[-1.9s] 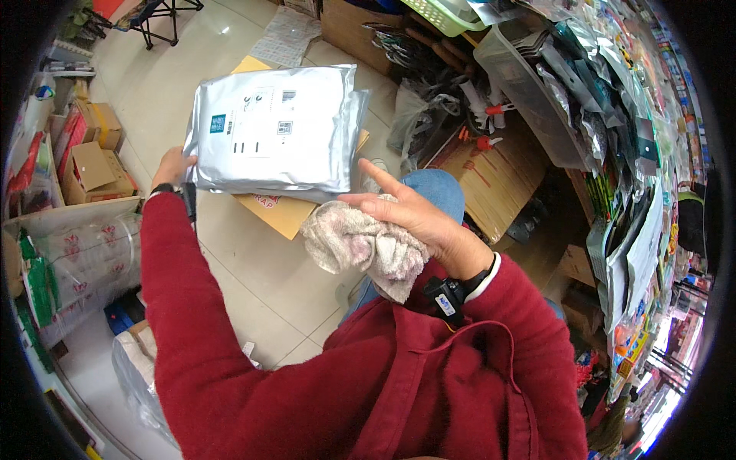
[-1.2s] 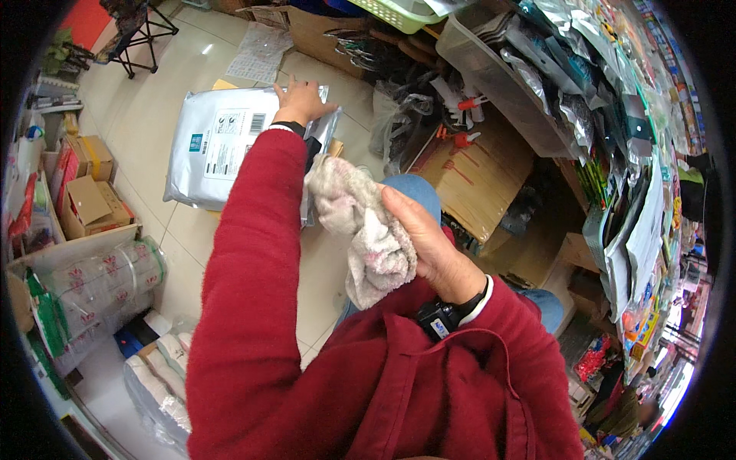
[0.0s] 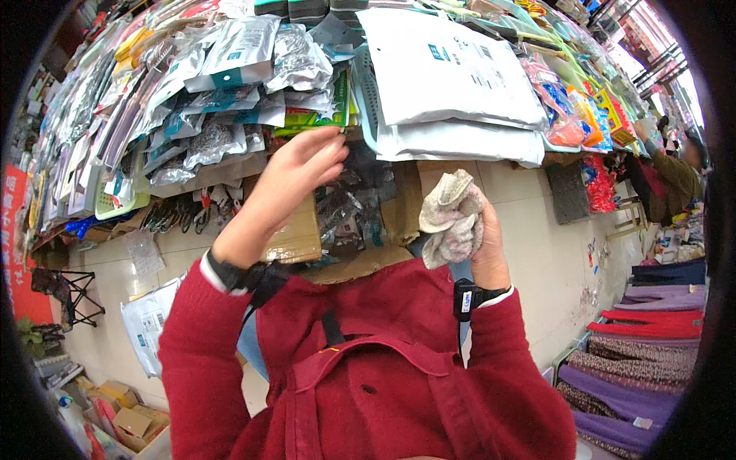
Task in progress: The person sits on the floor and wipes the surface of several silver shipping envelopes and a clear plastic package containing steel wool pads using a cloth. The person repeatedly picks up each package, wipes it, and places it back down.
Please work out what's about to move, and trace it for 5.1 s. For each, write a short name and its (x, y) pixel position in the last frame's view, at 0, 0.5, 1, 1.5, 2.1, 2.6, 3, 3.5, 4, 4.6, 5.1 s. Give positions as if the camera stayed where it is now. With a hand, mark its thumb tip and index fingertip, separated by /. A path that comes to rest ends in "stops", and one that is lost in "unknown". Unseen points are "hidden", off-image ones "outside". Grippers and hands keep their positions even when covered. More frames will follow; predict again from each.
dirty beige cloth: (452, 219) (470, 179) (485, 192) (522, 226) (316, 345) (228, 365) (218, 336) (208, 334) (200, 308) (250, 260) (297, 259)
stack of silver shipping envelopes: (451, 83) (450, 82) (455, 82) (488, 97) (181, 273) (172, 332) (170, 337) (172, 336) stops
left hand: (334, 146)/(338, 132) (407, 80)/(396, 86) (435, 83)/(427, 69) (421, 118)/(402, 51) (144, 394)/(128, 370) (187, 409)/(180, 401) (200, 384)/(197, 381) (199, 386)/(196, 381) (196, 386)/(193, 383) (135, 357)/(128, 365) (141, 338)/(131, 348)
right hand: (480, 187)/(456, 177) (499, 149)/(471, 149) (509, 164)/(491, 160) (553, 209)/(539, 196) (329, 236)/(307, 232) (191, 336)/(190, 332) (191, 324)/(188, 302) (184, 314)/(181, 300) (179, 279)/(176, 279) (243, 221)/(229, 226) (293, 223)/(281, 225)

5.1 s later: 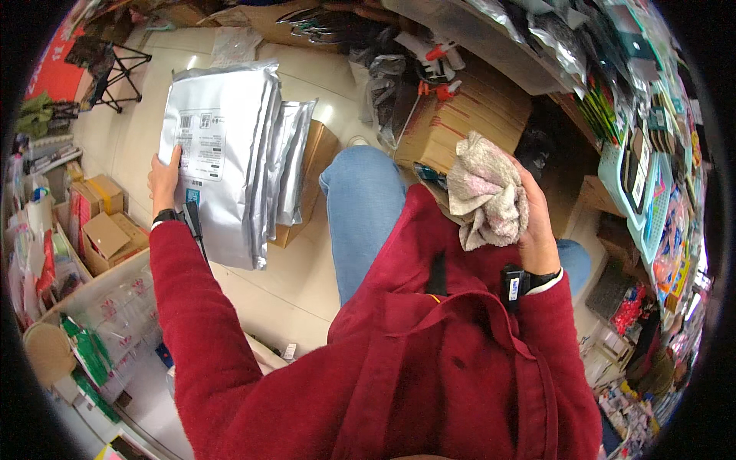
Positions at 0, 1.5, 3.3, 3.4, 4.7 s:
dirty beige cloth: (486, 192) (532, 218) (536, 226) (536, 226) (560, 215)
stack of silver shipping envelopes: (219, 155) (241, 119) stops
open cardboard box of packaged goods: (495, 132) (495, 132) (495, 132) (495, 132) (518, 183)
left hand: (178, 148)/(156, 155) (499, 150)/(490, 149) (479, 188)/(482, 168) (481, 188)/(484, 170) (497, 163)/(503, 160)
right hand: (516, 161)/(493, 148) (537, 222)/(534, 208) (541, 230)/(538, 219) (542, 228)/(538, 218) (556, 217)/(563, 221)

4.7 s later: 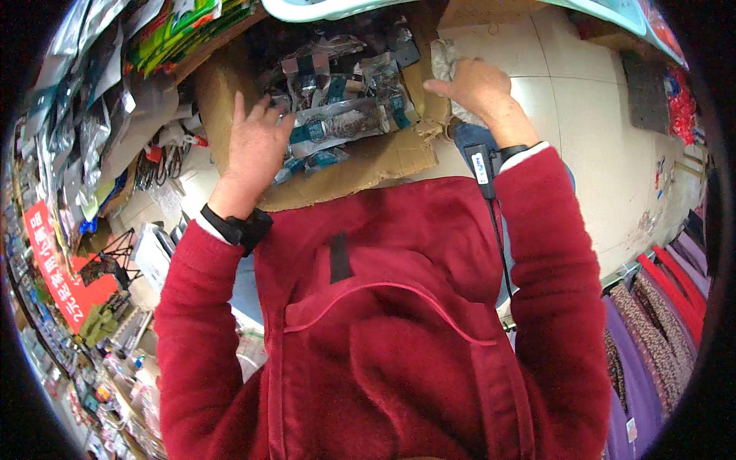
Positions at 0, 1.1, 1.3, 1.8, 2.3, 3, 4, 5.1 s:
dirty beige cloth: (446, 71) (450, 80) (425, 83) (411, 84) (417, 70) (488, 89) (578, 195) (568, 177)
package of steel wool pads: hidden hidden hidden hidden hidden (393, 93) (389, 137) (419, 94)
open cardboard box of packaged goods: (333, 109) (348, 124) (358, 124) stops
left hand: (275, 133)/(283, 118) (299, 183)/(303, 143) (337, 157)/(340, 123) (369, 71)/(384, 77) (358, 63)/(366, 62) (334, 117)/(345, 111) (277, 117)/(294, 109) (329, 111)/(326, 101)
right hand: (436, 83)/(465, 72) (453, 96)/(468, 82) (433, 99)/(447, 86) (434, 109)/(442, 91) (438, 97)/(448, 77) (484, 78)/(486, 69) (610, 182)/(590, 161) (546, 176)/(564, 143)

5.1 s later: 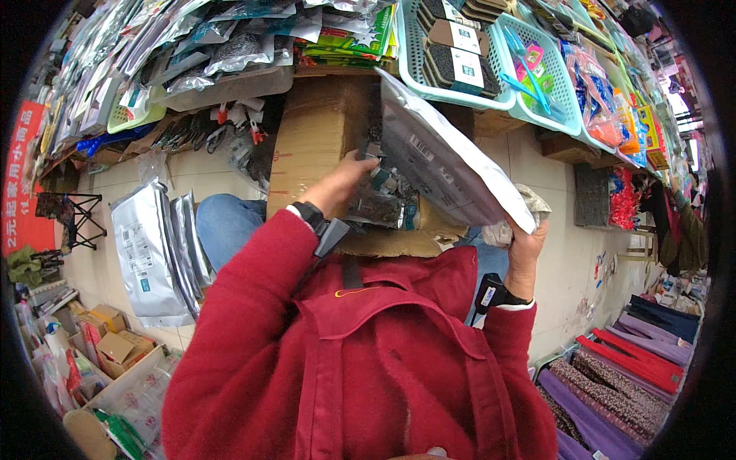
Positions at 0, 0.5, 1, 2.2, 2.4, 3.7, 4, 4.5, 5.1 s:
dirty beige cloth: (523, 213) (520, 211) (355, 245) (376, 214) (419, 201) (427, 194) (440, 171) (313, 128) (274, 160)
package of steel wool pads: (449, 159) (420, 153) (328, 197) (275, 208) (314, 208) (334, 171) (336, 175) stops
left hand: (376, 158)/(366, 153) (342, 181)/(368, 173) (292, 209)/(303, 197) (212, 236)/(219, 223) (241, 232)/(249, 218) (263, 163)/(265, 164) (265, 159)/(258, 157) (260, 165)/(253, 161) (257, 162)/(254, 159)
right hand: (510, 212)/(522, 194) (484, 216)/(497, 196) (340, 273)/(338, 264) (365, 207)/(374, 201) (414, 204)/(424, 200) (420, 189)/(429, 183) (427, 158)/(435, 159) (332, 136)/(321, 128) (285, 169)/(274, 164)

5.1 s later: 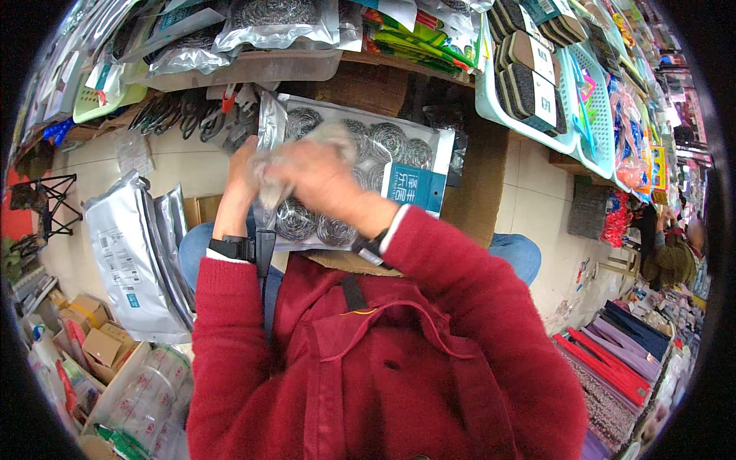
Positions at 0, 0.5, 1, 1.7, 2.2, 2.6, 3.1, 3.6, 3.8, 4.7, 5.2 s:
dirty beige cloth: (293, 161) (467, 195) (460, 197) (545, 203) (507, 205) (436, 174) (512, 162) (495, 216) (506, 210) (496, 226) (401, 172)
package of steel wool pads: (354, 178) (346, 179) (365, 176) (455, 202) (461, 203) (462, 211) (458, 209) (462, 203) (465, 202) (471, 191) (468, 196)
left hand: (264, 154)/(260, 149) (256, 155)/(246, 142) (276, 157)/(278, 158) (402, 181)/(402, 180) (420, 186)/(419, 184) (413, 199)/(414, 198) (415, 195)/(416, 194) (417, 176)/(419, 181) (414, 168)/(423, 174) (413, 185)/(415, 182) (401, 200)/(403, 199)
right hand: (307, 174)/(294, 167) (461, 184)/(467, 181) (456, 195)/(454, 191) (535, 209)/(542, 207) (514, 212)/(513, 204) (464, 179)/(457, 171) (518, 184)/(517, 169) (507, 231)/(507, 222) (510, 230)/(516, 215) (507, 242)/(508, 228) (428, 182)/(422, 172)

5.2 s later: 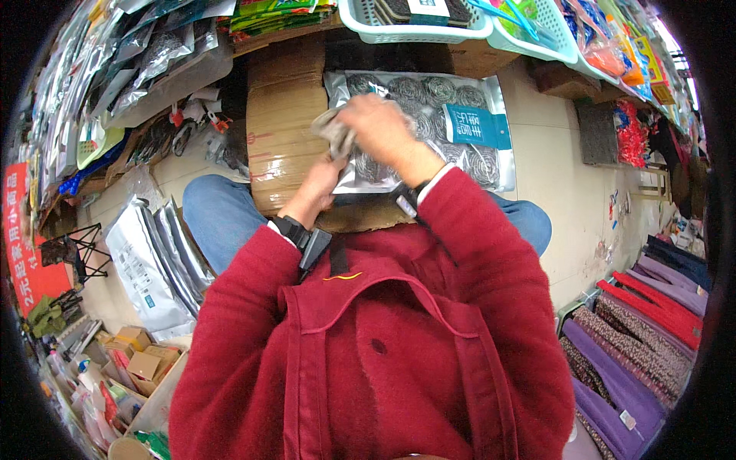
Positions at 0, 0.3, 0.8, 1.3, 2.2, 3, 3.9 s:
dirty beige cloth: (339, 129) (474, 101) (507, 138) (490, 124) (265, 152) (280, 152) (280, 152)
package of steel wool pads: (420, 132) (411, 133) (411, 132) (371, 127) (288, 126) (292, 121) (293, 136)
left hand: (348, 154)/(354, 154) (345, 154)/(351, 151) (339, 150)/(345, 148) (285, 166)/(289, 158) (232, 183)/(223, 184) (252, 168)/(245, 168) (245, 193)/(246, 192)
right hand: (360, 127)/(349, 120) (486, 106)/(484, 99) (498, 138)/(504, 137) (479, 119)/(480, 114) (261, 177)/(239, 156) (479, 257)/(477, 252) (476, 270)/(471, 269)

